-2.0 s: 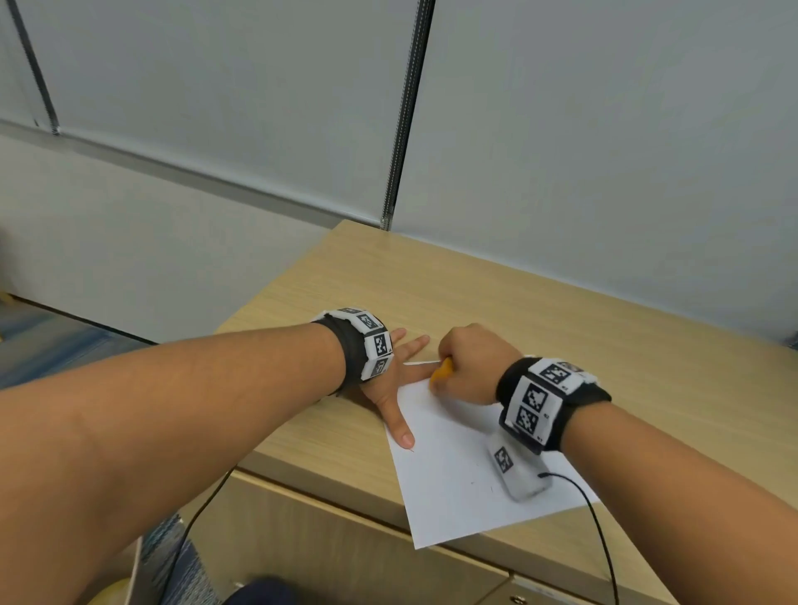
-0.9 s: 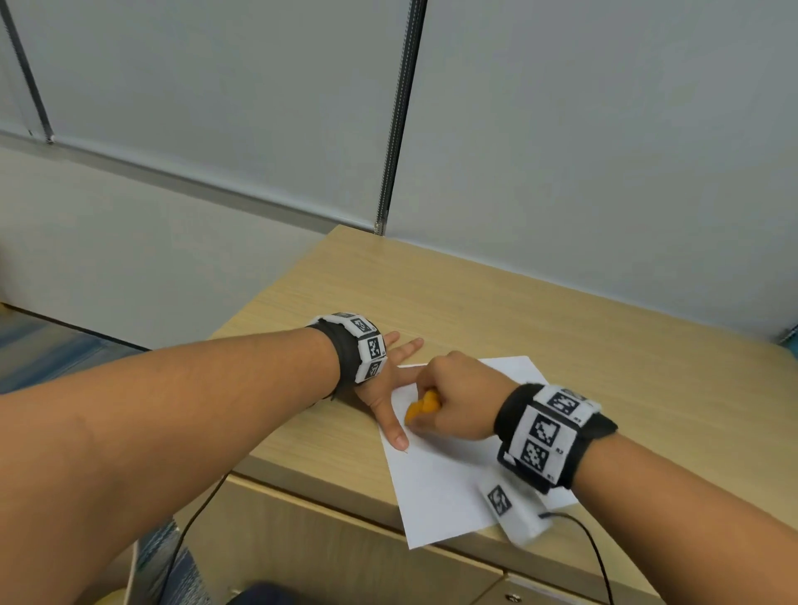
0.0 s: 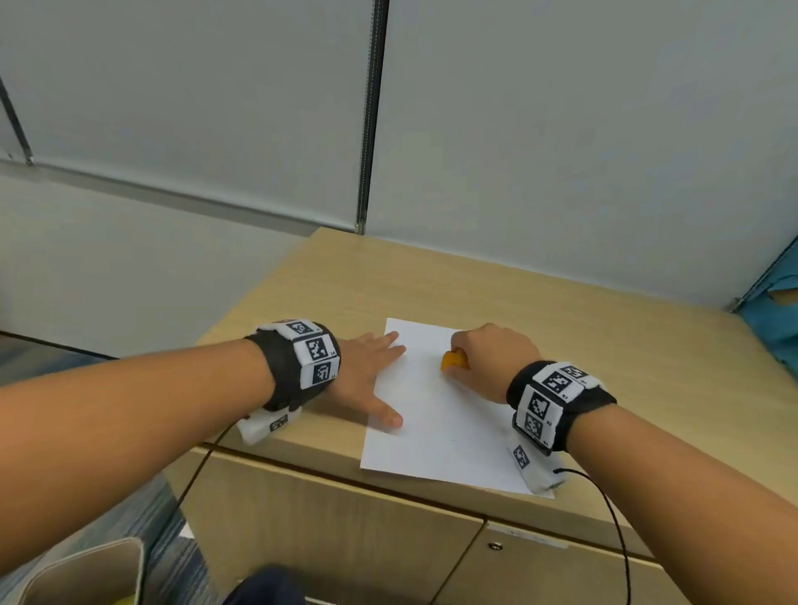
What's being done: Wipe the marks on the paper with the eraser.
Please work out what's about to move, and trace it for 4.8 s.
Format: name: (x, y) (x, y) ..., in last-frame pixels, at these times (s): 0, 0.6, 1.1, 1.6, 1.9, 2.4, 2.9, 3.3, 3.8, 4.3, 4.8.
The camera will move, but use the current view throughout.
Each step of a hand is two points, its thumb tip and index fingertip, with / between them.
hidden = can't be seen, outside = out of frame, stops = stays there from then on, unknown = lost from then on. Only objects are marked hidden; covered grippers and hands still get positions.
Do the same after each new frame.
orange eraser: (453, 361) (412, 363) (411, 378) (415, 356) (414, 356) (416, 356) (441, 365) (462, 371) (412, 385) (418, 354) (409, 368)
left hand: (399, 422)/(400, 343) (388, 427)/(406, 345) (388, 426)/(405, 345) (389, 427)/(407, 344) (389, 426)/(405, 343) (391, 428)/(406, 343) (408, 428)/(404, 341) (424, 420)/(374, 384) (384, 422)/(421, 345) (386, 420)/(422, 348) (386, 423)/(419, 354)
right hand: (452, 358)/(464, 365) (407, 373)/(425, 369) (402, 393)/(422, 388) (409, 370)/(425, 366) (409, 366)/(427, 362) (408, 367)/(430, 366) (465, 362)/(486, 363) (458, 374)/(471, 375) (400, 396)/(414, 391) (409, 366)/(426, 364) (404, 379)/(420, 376)

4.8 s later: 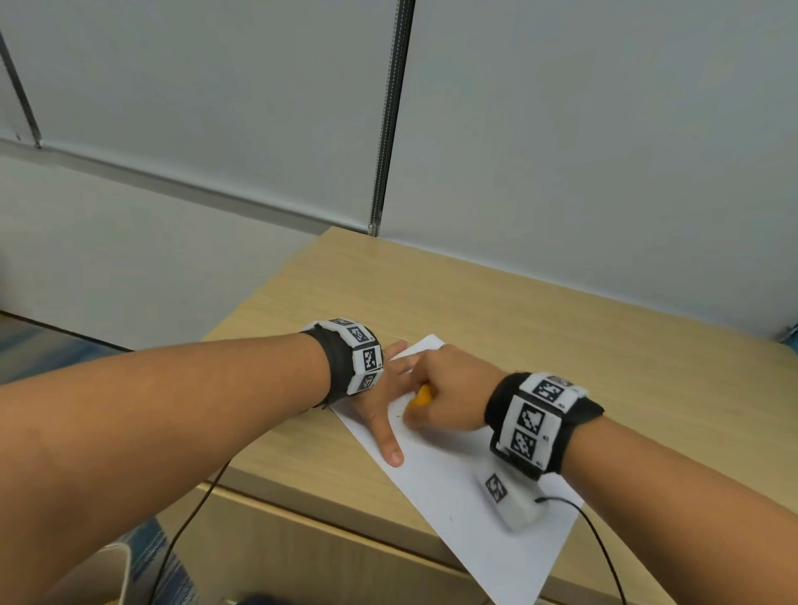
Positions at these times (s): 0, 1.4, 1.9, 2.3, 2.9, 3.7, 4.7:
orange eraser: (420, 398) (491, 403) (447, 416) (412, 410) (419, 411) (430, 374) (431, 379)
white sheet of paper: (464, 458) (457, 480) (442, 452) stops
left hand: (391, 461)/(432, 377) (401, 490)/(386, 411) (403, 456)/(440, 374) (389, 455)/(433, 372) stops
right hand: (414, 409)/(433, 408) (479, 405)/(499, 412) (438, 419)/(449, 419) (401, 426)/(423, 421) (414, 423)/(432, 420) (420, 388)/(441, 386) (421, 391)/(444, 389)

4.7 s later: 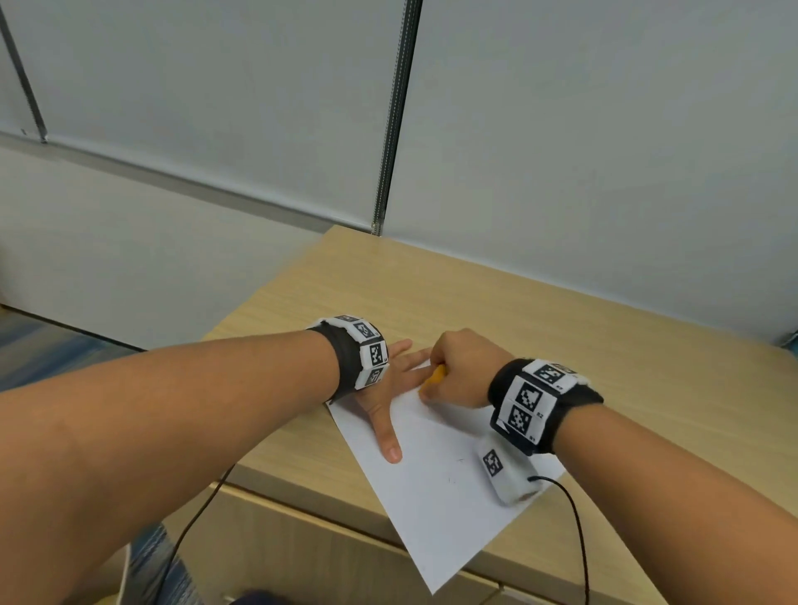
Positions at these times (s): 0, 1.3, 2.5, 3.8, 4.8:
orange eraser: (434, 378) (496, 400) (421, 422) (445, 379) (445, 398)
white sheet of paper: (446, 450) (450, 447) (469, 473) (476, 477) (453, 464)
left hand: (389, 455)/(439, 369) (397, 460)/(438, 362) (402, 471)/(434, 374) (402, 473)/(432, 367) (400, 465)/(435, 372)
right hand: (424, 390)/(446, 389) (485, 406)/(512, 413) (409, 440)/(430, 435) (437, 386)/(459, 388) (440, 402)/(451, 406)

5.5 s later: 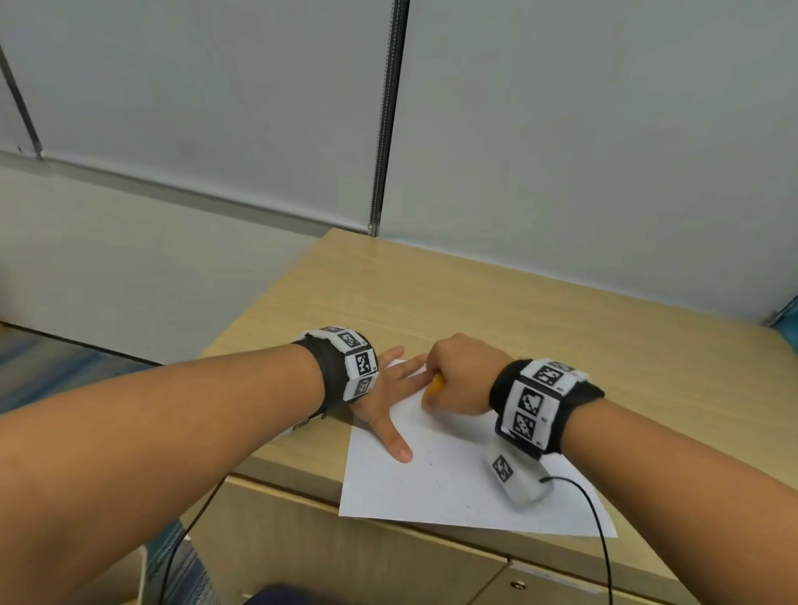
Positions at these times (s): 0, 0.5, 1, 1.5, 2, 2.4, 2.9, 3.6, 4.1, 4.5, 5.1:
orange eraser: (434, 388) (418, 404) (424, 382) (442, 363) (463, 378) (479, 389) (438, 425) (437, 419) (456, 383) (452, 387) (468, 374)
white sheet of paper: (461, 454) (462, 454) (463, 451) (465, 451) (470, 438) (462, 446) (481, 442) stops
left hand: (402, 456)/(429, 370) (403, 454)/(428, 378) (402, 456)/(427, 374) (404, 458)/(432, 368) (421, 454)/(425, 363) (462, 467)/(404, 414) (419, 470)/(448, 375) (416, 472)/(442, 381) (417, 472)/(441, 368) stops
right hand: (430, 395)/(449, 393) (415, 422)/(434, 416) (421, 391)/(438, 391) (430, 373)/(454, 369) (463, 369)/(489, 371) (479, 389)/(498, 393) (424, 444)/(440, 434) (432, 436)/(446, 428) (444, 400)/(467, 394) (443, 399)/(462, 397) (456, 387)/(484, 384)

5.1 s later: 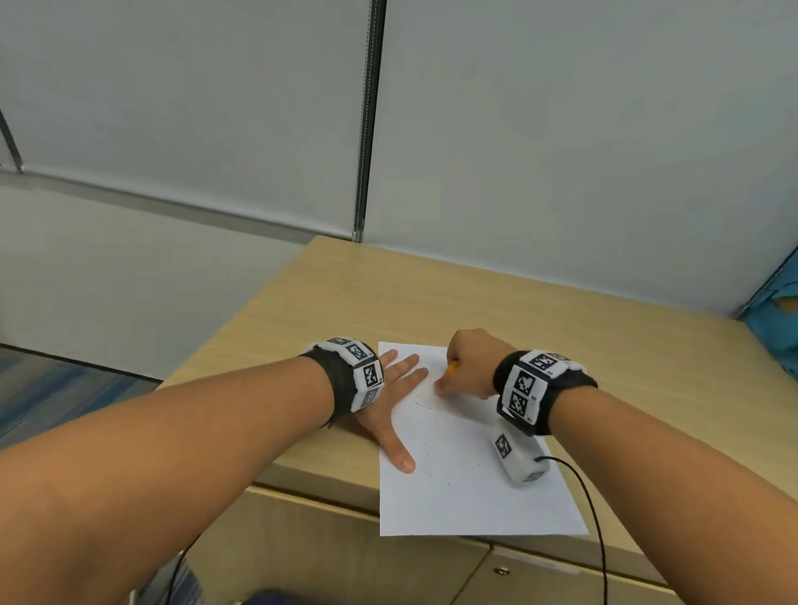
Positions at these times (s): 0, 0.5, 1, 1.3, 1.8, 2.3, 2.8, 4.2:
orange eraser: (449, 371) (467, 395) (449, 383) (409, 398) (421, 362) (406, 391) (418, 365) (467, 393)
white sheet of paper: (463, 434) (452, 430) (427, 423) (424, 422) (426, 425) (427, 426) (426, 426) (430, 439)
left hand: (406, 464)/(422, 366) (462, 470)/(406, 398) (413, 431)/(422, 350) (396, 447)/(416, 363) (396, 450)/(414, 360) (395, 451)/(410, 368) (395, 452)/(414, 363) (430, 458)/(402, 371)
right hand: (437, 384)/(463, 379) (464, 402)/(483, 399) (440, 390)/(448, 387) (396, 416)/(416, 411) (418, 370)/(432, 368) (399, 411)/(415, 404) (412, 374)/(425, 373) (466, 399)/(487, 395)

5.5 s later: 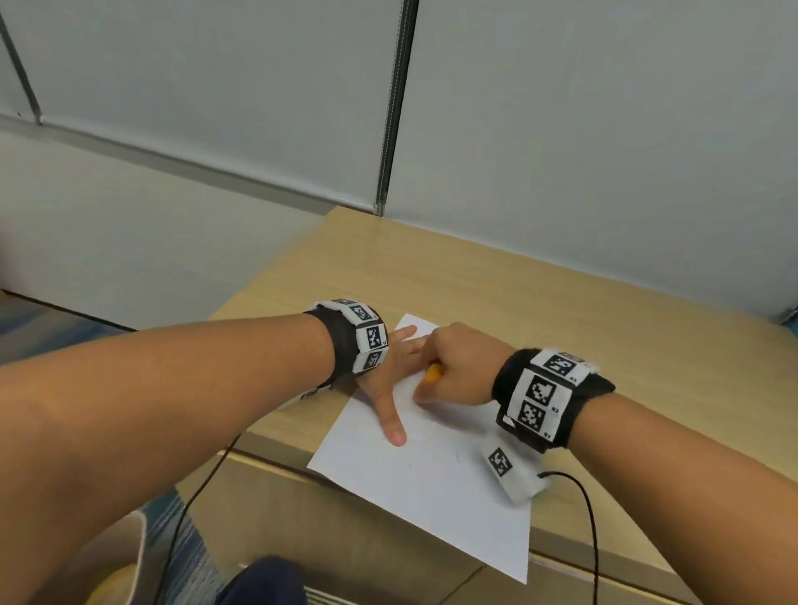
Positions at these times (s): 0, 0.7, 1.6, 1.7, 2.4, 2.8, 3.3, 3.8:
orange eraser: (431, 374) (449, 354) (450, 361) (455, 359) (448, 383) (444, 397) (455, 379) (512, 398)
white sheet of paper: (434, 440) (438, 435) (463, 426) (464, 426) (467, 430) (467, 431) (467, 432) (464, 426)
left hand: (400, 435)/(441, 354) (401, 436)/(439, 341) (419, 427)/(405, 354) (422, 418)/(420, 341) (431, 443)/(452, 359) (428, 444)/(448, 367) (429, 445)/(452, 353) (435, 446)/(447, 345)
right hand: (419, 392)/(440, 387) (440, 366)/(463, 366) (434, 366)/(455, 366) (439, 367)/(459, 368) (442, 399)/(457, 396) (438, 415)/(454, 407) (443, 397)/(468, 389) (511, 404)/(531, 406)

